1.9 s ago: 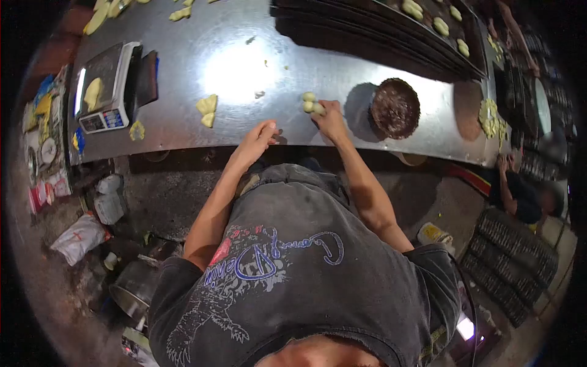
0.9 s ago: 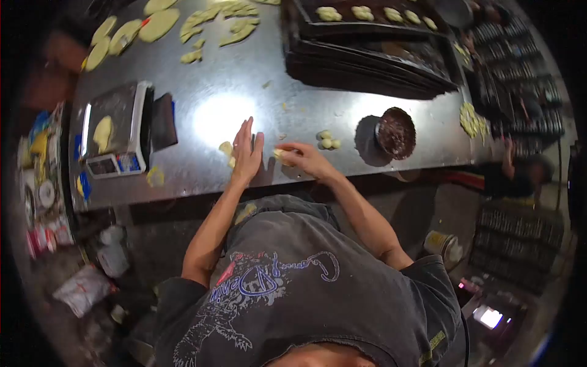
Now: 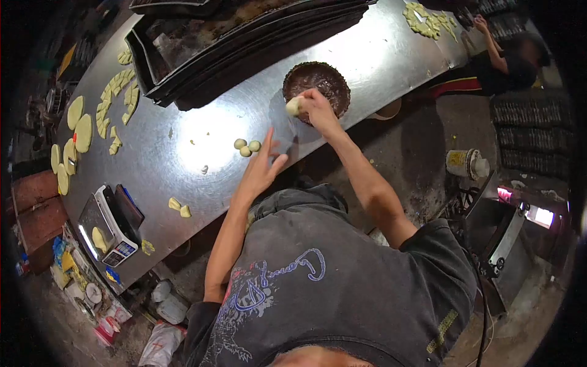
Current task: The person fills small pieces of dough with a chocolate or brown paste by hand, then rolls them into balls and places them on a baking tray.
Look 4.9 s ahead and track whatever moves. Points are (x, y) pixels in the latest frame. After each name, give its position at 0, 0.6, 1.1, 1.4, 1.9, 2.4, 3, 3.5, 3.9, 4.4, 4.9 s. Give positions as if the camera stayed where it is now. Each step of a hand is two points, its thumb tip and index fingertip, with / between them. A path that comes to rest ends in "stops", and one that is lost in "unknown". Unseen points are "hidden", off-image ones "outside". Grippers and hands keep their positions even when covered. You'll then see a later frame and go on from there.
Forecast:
cluster of dough balls: (246, 147) (246, 147) hidden hidden hidden hidden hidden (256, 141) (245, 150) (140, 210) hidden
small dough piece: (294, 106) (236, 133) (162, 208) (170, 200) (187, 185) (209, 162) (230, 153) hidden hidden hidden hidden
left hand: (285, 158)/(275, 135) (234, 163)/(231, 148) (170, 204)/(168, 193) (160, 205)/(166, 208) (190, 189)/(196, 170) (196, 148)/(230, 152) (224, 155)/(229, 149) (246, 153)/(241, 143) (187, 185)/(192, 175) (102, 227)/(109, 191) (85, 223)/(84, 213)
right hand: (298, 101)/(296, 97) (250, 110)/(234, 119) (174, 194)/(173, 191) (164, 217)/(159, 207) (195, 183)/(202, 172) (223, 160)/(218, 150) (242, 152)/(234, 143) (248, 154)/(240, 136) (226, 163)/(227, 151) (120, 235)/(111, 215) (98, 245)/(99, 243)

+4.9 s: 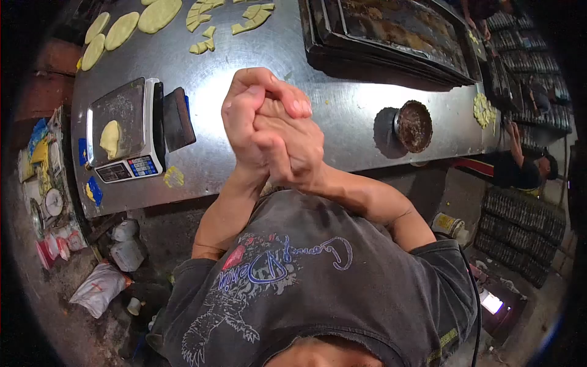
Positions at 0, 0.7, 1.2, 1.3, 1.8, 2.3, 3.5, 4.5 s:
small dough piece: hidden hidden (262, 158) (274, 152) (348, 117) (369, 141) (395, 122) (364, 126)
small dough piece: hidden hidden (253, 149) (252, 143) (247, 99) (248, 125) stops
left hand: (248, 85)/(275, 73) (258, 92)/(283, 88) (262, 151)/(254, 138) (263, 155)/(257, 144) (261, 98)/(257, 89) (398, 160)/(396, 130) (404, 144)/(400, 132) (355, 157)/(352, 133)
right hand: (258, 134)/(253, 132) (311, 52)/(311, 49) (356, 31)/(358, 27) (322, 70)/(322, 66) (346, 119)/(344, 111) (380, 150)/(374, 141) (425, 134)/(411, 123) (390, 138)/(379, 131)

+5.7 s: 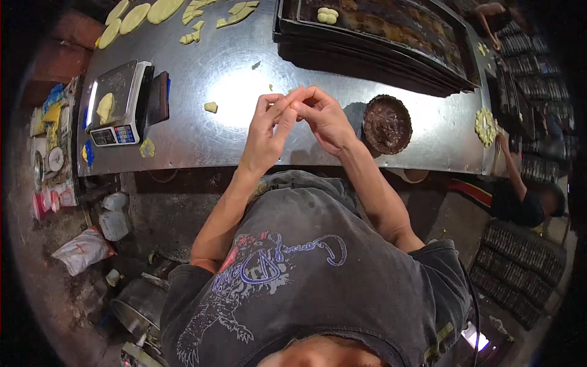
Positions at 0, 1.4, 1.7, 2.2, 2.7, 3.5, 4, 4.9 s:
small dough piece: (211, 107) (211, 107) (201, 109) (227, 104) (346, 120) (319, 95) (253, 107) (302, 118)
left hand: (293, 109)/(299, 92) (168, 138)/(180, 132) (151, 150)/(162, 142) (204, 96)/(220, 75) (334, 140)/(336, 112) (316, 113)/(318, 105) (244, 111)/(248, 108) (297, 108)/(311, 102)
right hand: (294, 100)/(296, 102) (242, 114)/(243, 102) (194, 112)/(195, 110) (224, 112)/(223, 103) (356, 112)/(350, 112) (341, 101)/(327, 86) (260, 106)/(257, 104) (304, 115)/(307, 110)

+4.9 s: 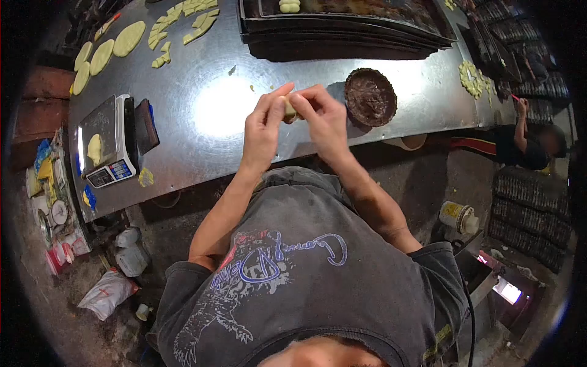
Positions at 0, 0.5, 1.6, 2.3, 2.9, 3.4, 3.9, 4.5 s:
small dough piece: (288, 108) (300, 121) (293, 107) (288, 109) stops
bunch of cut dough pieces: (201, 27) (201, 27) (201, 27) (197, 25) (204, 48) (213, 137) (211, 134) (218, 136)
small dough piece: hidden hidden hidden hidden hidden hidden (238, 144) (308, 105)
left hand: (281, 99)/(293, 90) (277, 106)/(308, 124) (168, 134)/(179, 130) (186, 41)/(178, 39) (193, 49)/(190, 45) (188, 161)/(188, 157) (224, 146)/(224, 143) (291, 76)/(302, 59)
right hand: (290, 104)/(291, 99) (299, 115)/(299, 108) (283, 118)/(287, 97) (184, 33)/(185, 27) (196, 46)/(195, 42) (235, 156)/(227, 151) (245, 144)/(241, 139) (305, 110)/(310, 94)

